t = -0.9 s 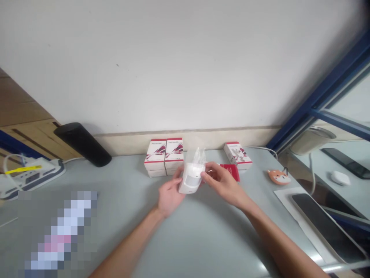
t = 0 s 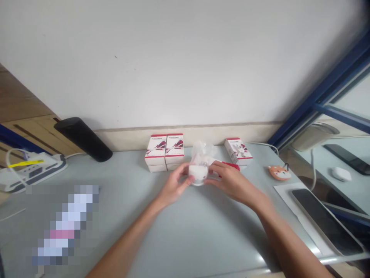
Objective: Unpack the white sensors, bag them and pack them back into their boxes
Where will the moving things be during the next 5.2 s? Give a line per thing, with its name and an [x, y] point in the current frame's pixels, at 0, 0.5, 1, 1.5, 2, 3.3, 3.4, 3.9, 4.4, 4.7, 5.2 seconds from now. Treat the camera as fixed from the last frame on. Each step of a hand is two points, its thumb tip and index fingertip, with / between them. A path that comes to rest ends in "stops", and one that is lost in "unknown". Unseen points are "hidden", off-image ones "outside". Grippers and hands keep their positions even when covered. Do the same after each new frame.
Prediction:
white motion sensor: [198, 174] [198, 174] [200, 174] [198, 174] [183, 163] [195, 165] [193, 166] [196, 168] [194, 174] [197, 168] [230, 193]
clear plastic bag: [200, 154] [198, 162] [199, 170] [198, 171] [181, 160] [191, 163] [189, 164] [194, 169] [190, 177] [195, 168] [229, 192]
left hand: [194, 178]/[196, 164] [196, 186]/[195, 165] [199, 190]/[197, 166] [203, 189]/[198, 169] [182, 166]/[182, 155] [190, 178]/[185, 161] [183, 174]/[185, 165] [192, 180]/[191, 166] [186, 166]/[193, 162] [185, 184]/[193, 172] [217, 175]/[218, 196]
right hand: [206, 180]/[204, 176] [206, 181]/[205, 176] [206, 185]/[204, 178] [203, 186]/[203, 179] [207, 172]/[205, 160] [213, 168]/[217, 168] [210, 171]/[215, 172] [212, 162]/[211, 164] [211, 162]/[208, 165] [209, 166]/[208, 170] [245, 209]/[252, 208]

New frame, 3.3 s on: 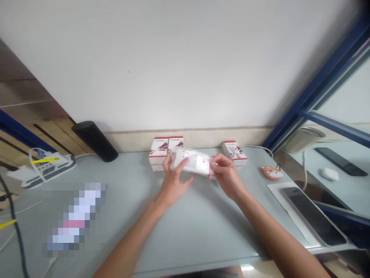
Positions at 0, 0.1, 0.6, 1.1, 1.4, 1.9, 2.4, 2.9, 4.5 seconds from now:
white motion sensor: [194, 162] [191, 163] [195, 166] [193, 170] [195, 164] [224, 186] [261, 201] [315, 174] [187, 165]
clear plastic bag: [190, 161] [188, 161] [193, 167] [190, 174] [194, 164] [223, 185] [261, 199] [315, 173] [186, 162]
red and white sensor box: [210, 163] [210, 163] [210, 163] [210, 163] [210, 163] [210, 163] [210, 163] [210, 154] [187, 194]
left hand: [190, 175]/[185, 158] [183, 171]/[184, 162] [191, 176]/[190, 164] [185, 163]/[192, 161] [184, 175]/[192, 167] [213, 170]/[214, 189] [254, 193]/[251, 191] [218, 164]/[216, 145] [181, 167]/[187, 156]
right hand: [209, 164]/[213, 165] [206, 167]/[211, 168] [208, 160]/[208, 162] [207, 160]/[205, 163] [206, 163]/[205, 168] [236, 198]/[242, 197] [254, 209]/[264, 186] [355, 189]/[325, 161] [195, 187]/[186, 174]

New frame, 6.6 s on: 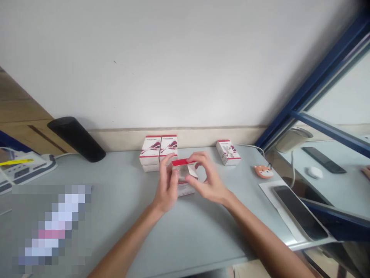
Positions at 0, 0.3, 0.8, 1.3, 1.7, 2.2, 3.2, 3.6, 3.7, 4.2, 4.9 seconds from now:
red and white sensor box: [184, 178] [187, 180] [184, 177] [187, 182] [190, 182] [190, 186] [194, 181] [191, 180] [191, 180] [190, 181] [193, 184]
white mounting bracket: [230, 151] [230, 151] [230, 151] [231, 143] [228, 137] [184, 167] [193, 174] [193, 175] [193, 174] [191, 170] [192, 174]
small white mounting piece: hidden hidden hidden hidden hidden hidden [231, 147] [200, 172] [199, 171] hidden hidden
left hand: [176, 170]/[173, 155] [171, 172]/[179, 166] [176, 174]/[181, 177] [178, 173]/[183, 169] [181, 176]/[182, 166] [184, 181]/[180, 164] [188, 182]/[190, 178] [188, 183]/[190, 179] [188, 184]/[190, 179] [184, 179]/[183, 166] [184, 183]/[184, 171]
right hand: [190, 172]/[189, 162] [199, 164]/[197, 156] [197, 171]/[190, 174] [225, 144]/[224, 141] [225, 141]/[224, 138] [191, 173]/[184, 180] [231, 149]/[231, 148] [206, 177]/[203, 180] [205, 178]/[202, 180] [202, 171]/[194, 164] [202, 173]/[199, 164]

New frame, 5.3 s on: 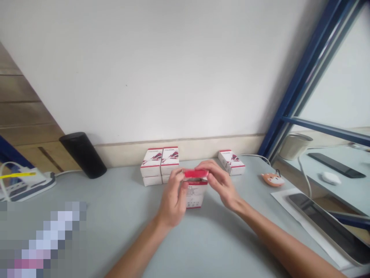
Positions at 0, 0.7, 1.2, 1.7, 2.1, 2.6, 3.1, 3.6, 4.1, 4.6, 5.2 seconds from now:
red and white sensor box: [195, 189] [189, 188] [157, 153] [152, 151] stops
red and white sensor box: [231, 163] [231, 163] [231, 163] [231, 163] [238, 166] [203, 161] [194, 179] [205, 198] [190, 188] [196, 186] [196, 181]
white mounting bracket: hidden hidden hidden hidden hidden hidden hidden hidden [189, 187] [201, 185] [215, 162]
left hand: [185, 185]/[192, 177] [180, 178]/[181, 174] [136, 162]/[142, 157] [148, 162]/[148, 159] [149, 168]/[142, 158] [195, 182]/[187, 169] [202, 194]/[184, 169] [211, 208]/[210, 200] [202, 196]/[191, 187] [201, 195]/[195, 185] [198, 191]/[195, 186]
right hand: [205, 173]/[197, 171] [193, 186]/[187, 173] [167, 178]/[164, 155] [146, 164]/[140, 155] [214, 163]/[216, 150] [212, 159]/[205, 157] [202, 178]/[198, 170] [201, 171]/[199, 174] [203, 191]/[196, 182] [210, 176]/[205, 176] [217, 161]/[215, 162]

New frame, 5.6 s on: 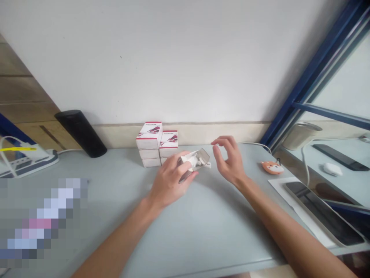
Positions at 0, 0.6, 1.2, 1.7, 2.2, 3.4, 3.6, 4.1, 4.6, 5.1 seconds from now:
red and white sensor box: [193, 164] [192, 164] [191, 163] [192, 162] [196, 165] [212, 146] [206, 147] stops
white motion sensor: [193, 161] [192, 160] [191, 160] hidden hidden [249, 134] [232, 140] [190, 171] [188, 172] [186, 170]
clear plastic bag: hidden hidden hidden hidden hidden [245, 134] [229, 140] [196, 167] [211, 139] [203, 140]
small white mounting piece: hidden [206, 155] [215, 161] stops
left hand: [194, 171]/[193, 167] [194, 171]/[193, 168] [193, 170]/[190, 167] [194, 173]/[200, 169] [193, 175]/[191, 152] [201, 157]/[212, 144] [207, 153]/[206, 138] [179, 161]/[194, 166] [180, 166]/[188, 168] [179, 167]/[188, 166]
right hand: [213, 152]/[209, 148] [210, 154]/[208, 157] [217, 149]/[215, 149] [200, 156]/[197, 154] [203, 154]/[202, 155] [255, 138]/[255, 134] [242, 141]/[241, 137] [203, 156]/[202, 157] [222, 126]/[226, 128] [226, 123]/[226, 116]

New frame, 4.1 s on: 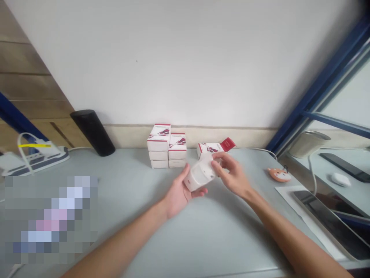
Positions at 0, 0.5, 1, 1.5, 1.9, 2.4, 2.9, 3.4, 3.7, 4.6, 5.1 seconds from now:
white motion sensor: [200, 175] [197, 175] [195, 173] [196, 175] [196, 176] [199, 177] [202, 180] [200, 181] [198, 179] [190, 176] [180, 167]
clear plastic bag: [204, 170] [221, 143] [210, 144] [210, 144] [210, 144] [210, 144] [210, 144] [210, 144] [210, 144] [210, 144] [202, 148]
left hand: [189, 164]/[203, 170] [189, 169]/[197, 171] [189, 170]/[197, 169] [192, 170]/[200, 170] [191, 170]/[198, 173] [195, 169]/[204, 175] [198, 172]/[207, 181] [195, 174]/[202, 175] [194, 173]/[198, 174] [185, 170]/[195, 173] [176, 166]/[183, 163]
right hand: [214, 160]/[212, 161] [233, 132]/[237, 133] [236, 128]/[237, 122] [211, 160]/[208, 167] [219, 153]/[220, 162] [249, 136]/[245, 142] [265, 133]/[266, 138] [264, 133]/[263, 140] [242, 142]/[243, 150] [212, 170]/[204, 163] [199, 147]/[203, 144]

